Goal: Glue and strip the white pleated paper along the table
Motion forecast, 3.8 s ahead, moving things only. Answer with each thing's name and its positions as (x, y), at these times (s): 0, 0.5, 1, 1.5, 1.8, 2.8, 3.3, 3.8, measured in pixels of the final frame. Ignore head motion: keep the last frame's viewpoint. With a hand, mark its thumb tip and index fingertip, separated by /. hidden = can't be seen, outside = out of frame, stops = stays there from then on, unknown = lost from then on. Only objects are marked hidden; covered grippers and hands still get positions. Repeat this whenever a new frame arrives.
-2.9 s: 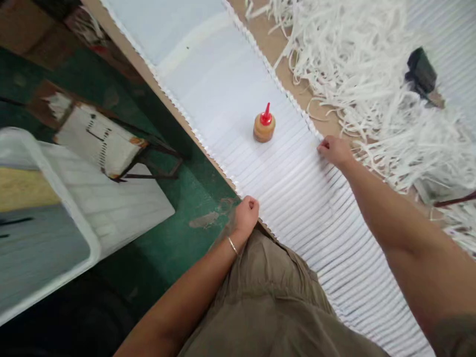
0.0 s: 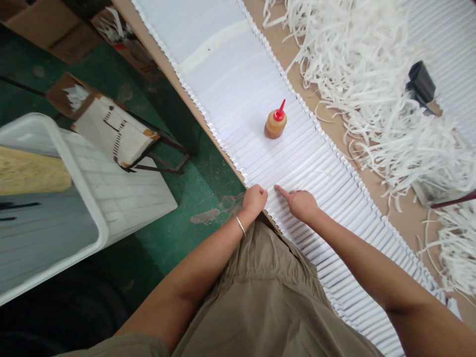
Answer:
thin white paper strip: (273, 188) (275, 199) (288, 209) (296, 179) (297, 170) (290, 167) stops
left hand: (264, 192)/(264, 196) (271, 200)/(274, 197) (272, 213)/(270, 220) (260, 197)/(259, 202) (260, 194)/(261, 199) (260, 191)/(260, 196) (258, 191)/(259, 197) (254, 191)/(253, 195)
right hand: (291, 200)/(277, 186) (287, 214)/(278, 206) (307, 207)/(307, 212) (331, 164)/(333, 169) (332, 149)/(334, 153) (321, 142)/(322, 144) (322, 143)/(323, 143) (325, 140)/(325, 138)

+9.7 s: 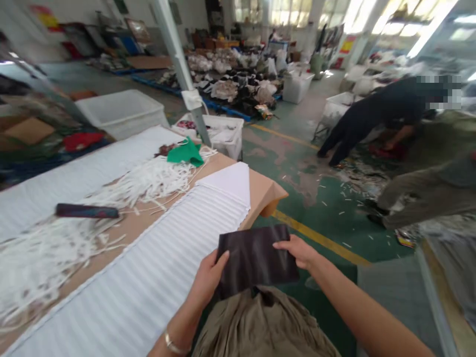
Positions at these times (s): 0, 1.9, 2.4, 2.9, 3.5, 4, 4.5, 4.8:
black folded sheet: (257, 258) hidden (232, 213) (194, 196) (179, 214) (162, 211) (154, 236) (170, 302)

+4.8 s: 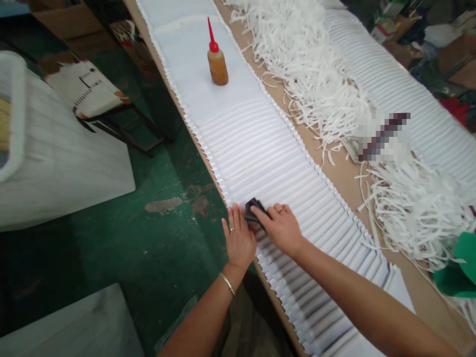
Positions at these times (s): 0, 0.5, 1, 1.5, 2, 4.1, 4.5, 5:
glue bottle with red nozzle: (217, 64) (217, 64) (217, 64) (217, 64) (217, 64) (210, 67) (204, 81) (192, 96)
black folded sheet: (255, 212) (268, 172) (298, 141) (289, 124) (244, 103) (264, 153) stops
left hand: (252, 231)/(244, 212) (236, 207)/(228, 188) (227, 191)/(219, 174) (219, 174)/(212, 156) (205, 143)/(198, 129) (204, 40)/(208, 45) (175, 29)/(195, 44) (163, 48)/(184, 59)
right hand: (276, 213)/(266, 200) (275, 180)/(271, 168) (293, 146)/(296, 136) (292, 126)/(292, 119) (251, 110)/(246, 103) (197, 123)/(215, 135) (188, 77)/(189, 87) (172, 67)/(182, 73)

